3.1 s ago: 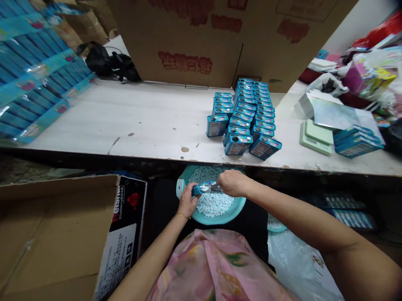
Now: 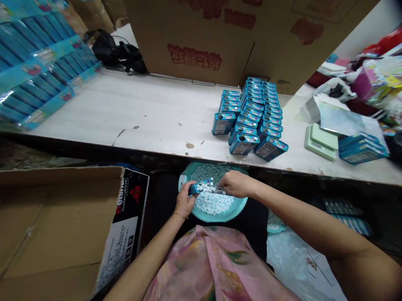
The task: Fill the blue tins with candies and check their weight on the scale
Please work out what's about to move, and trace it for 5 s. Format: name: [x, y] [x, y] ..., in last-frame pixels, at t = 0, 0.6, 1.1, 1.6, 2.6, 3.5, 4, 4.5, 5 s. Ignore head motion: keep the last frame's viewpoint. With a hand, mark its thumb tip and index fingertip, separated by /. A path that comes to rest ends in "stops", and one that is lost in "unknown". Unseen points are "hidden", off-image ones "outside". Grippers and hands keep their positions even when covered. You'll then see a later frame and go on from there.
metal candy scoop: [214, 190] [225, 187] [220, 191] [220, 191] [220, 191] [220, 191] [220, 191] [220, 191] hidden
blue candy tin: [199, 187] [195, 186] [215, 129] [220, 127] [220, 127] [228, 124] [233, 104] [233, 108] [233, 108]
short row of blue tins: [227, 110] [227, 110] [227, 110] [227, 110] [227, 110] [229, 105] [235, 90] [234, 94] [234, 94]
double row of blue tins: [258, 119] [258, 119] [258, 119] [258, 121] [257, 124] [254, 127] stops
empty cardboard box with black printed side: [68, 232] [68, 232] [68, 232] [68, 232] [68, 232] [68, 232] [68, 232] [68, 232] [43, 249]
left hand: [196, 193]/[196, 183] [185, 194]/[190, 183] [215, 135]/[208, 125] [245, 145]/[233, 125] [255, 143]/[238, 116] [232, 126]/[215, 107] [236, 107]/[224, 90] [192, 136]/[183, 123] outside
right hand: [225, 188]/[224, 194] [236, 191]/[231, 191] [253, 169]/[244, 164] [276, 150]/[278, 135] [276, 151]/[294, 136] [218, 99]/[222, 91] [225, 82]/[229, 77] [231, 101]/[224, 88] [185, 210]/[182, 205]

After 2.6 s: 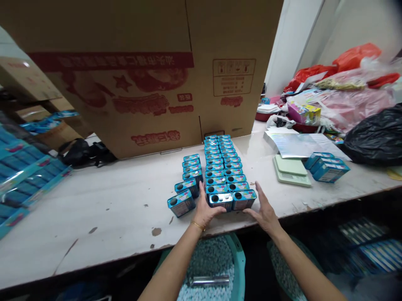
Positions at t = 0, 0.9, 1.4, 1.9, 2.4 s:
blue candy tin: [182, 203] [196, 188] [199, 163] stops
short row of blue tins: [191, 174] [193, 169] [198, 150] stops
left hand: [223, 208]/[199, 183] [199, 191]/[178, 178] [201, 167]/[186, 156] [149, 230]/[139, 217] unknown
right hand: [248, 206]/[257, 185] [179, 169]/[184, 159] [186, 148]/[189, 142] [181, 178]/[174, 167] outside

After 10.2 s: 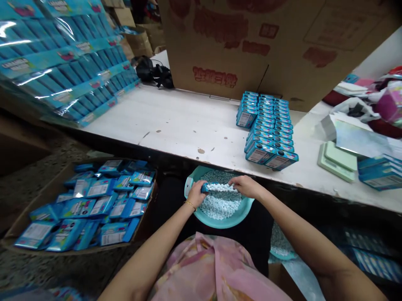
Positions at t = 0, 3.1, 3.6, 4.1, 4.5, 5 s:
left hand: [207, 192]/[208, 184] [205, 195]/[202, 187] [206, 199]/[200, 187] [202, 194]/[200, 184] [206, 195]/[208, 186] [206, 195]/[207, 187]

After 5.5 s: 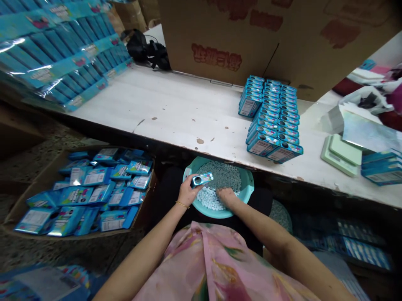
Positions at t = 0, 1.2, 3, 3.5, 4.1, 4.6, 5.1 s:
metal candy scoop: [215, 192] [228, 183] [213, 185] [217, 187] [215, 190] [213, 192] [222, 181]
blue candy tin: [202, 180] [205, 181] [247, 112] stops
blue candy tin: hidden hidden hidden [168, 204] [172, 187] [183, 179] [199, 180]
right hand: [223, 194]/[219, 194] [242, 185]/[237, 190] [226, 185]/[221, 181] [227, 191]/[226, 191] unknown

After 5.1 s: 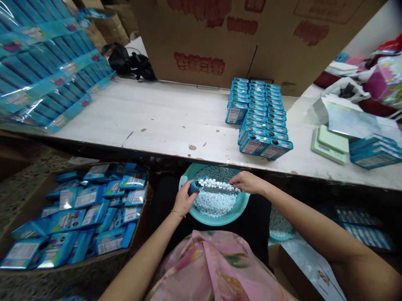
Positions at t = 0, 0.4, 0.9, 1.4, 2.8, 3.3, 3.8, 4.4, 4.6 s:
metal candy scoop: [218, 185] [218, 188] [220, 185] [214, 197] [210, 198] [218, 190] [215, 189] [212, 192] [213, 203]
left hand: [197, 191]/[196, 181] [200, 195]/[204, 184] [193, 189]/[190, 181] [194, 188]/[190, 179] [194, 187]/[190, 179] [196, 188]/[193, 179] [199, 194]/[202, 183] [195, 191]/[193, 182] [195, 189]/[191, 181]
right hand: [234, 186]/[230, 190] [230, 186]/[229, 189] [232, 189]/[229, 189] [231, 197]/[225, 198] [221, 202]/[215, 201] [235, 193]/[226, 193] [226, 188]/[223, 193] [225, 196]/[220, 193] [220, 204]/[215, 204]

